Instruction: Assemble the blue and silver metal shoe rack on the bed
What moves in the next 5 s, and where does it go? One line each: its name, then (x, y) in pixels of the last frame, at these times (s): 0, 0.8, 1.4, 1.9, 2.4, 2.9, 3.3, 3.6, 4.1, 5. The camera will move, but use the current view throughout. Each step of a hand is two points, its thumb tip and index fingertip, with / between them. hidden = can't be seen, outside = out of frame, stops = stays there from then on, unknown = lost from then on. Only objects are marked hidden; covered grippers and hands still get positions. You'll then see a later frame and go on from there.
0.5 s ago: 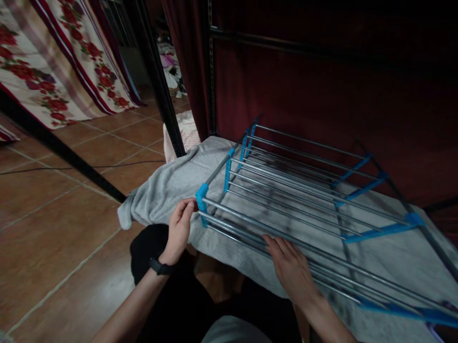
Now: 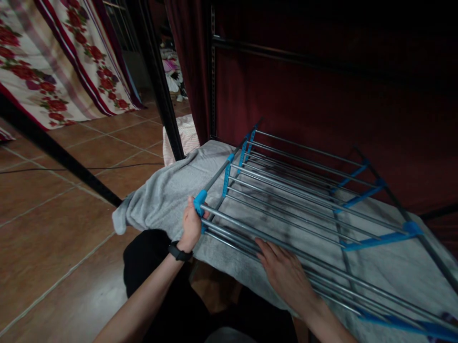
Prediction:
blue and silver metal shoe rack: (293, 210) (289, 203) (289, 201) (291, 204) stops
right hand: (261, 257)/(254, 241) (228, 241)/(222, 240) (235, 238)/(234, 244) (235, 240)/(226, 231) stops

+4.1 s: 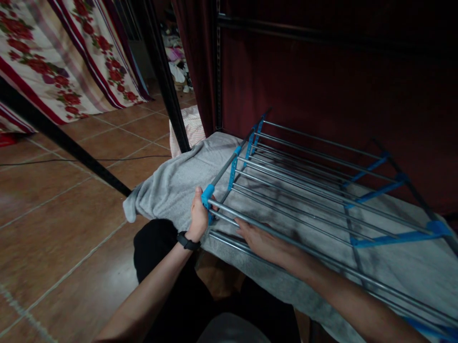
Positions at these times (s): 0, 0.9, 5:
blue and silver metal shoe rack: (298, 201) (297, 201) (295, 189)
left hand: (199, 188)/(214, 204) (199, 186)/(216, 203) (233, 186)/(232, 180)

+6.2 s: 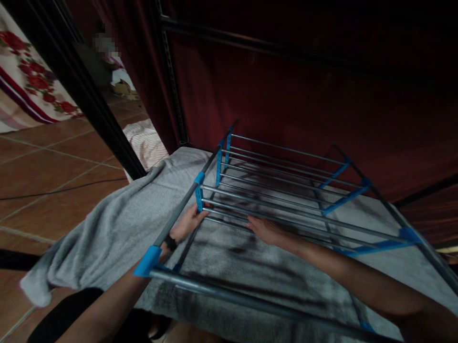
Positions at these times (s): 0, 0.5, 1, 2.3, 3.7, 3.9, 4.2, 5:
blue and silver metal shoe rack: (272, 205) (273, 205) (273, 207) (273, 206) (270, 205) (269, 206) (267, 204) (276, 228)
right hand: (247, 227)/(249, 229) (247, 226)/(249, 229) (247, 226)/(250, 229) (246, 225)/(247, 230) (241, 228)/(240, 226) (240, 228)/(241, 228) (248, 232)/(242, 218) outside

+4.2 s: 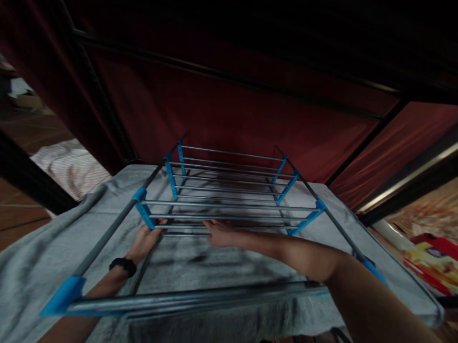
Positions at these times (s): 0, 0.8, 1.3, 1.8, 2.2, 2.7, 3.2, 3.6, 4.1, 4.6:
blue and silver metal shoe rack: (226, 208) (230, 227) stops
left hand: (170, 222)/(164, 229) (131, 262)/(132, 257) (118, 326)/(122, 309) (127, 317)/(128, 297) (131, 308)/(133, 295) (134, 302)/(136, 300) (136, 303)/(128, 315) (136, 304)/(130, 312) (138, 304)/(130, 313) (139, 314)/(128, 307)
right hand: (208, 239)/(203, 227) outside (222, 321)/(211, 306) (224, 304)/(222, 295) (224, 304)/(222, 294) (224, 305)/(222, 296) (222, 306)/(222, 296) stops

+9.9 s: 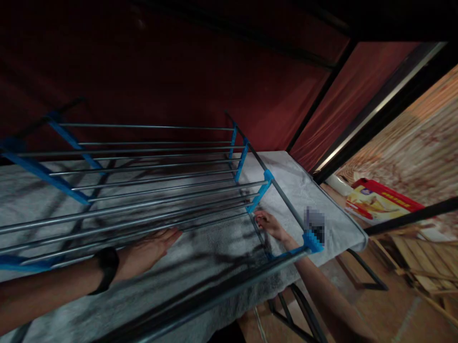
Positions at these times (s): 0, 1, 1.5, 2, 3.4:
right hand: (258, 219)/(256, 218) (251, 218)/(249, 211) stops

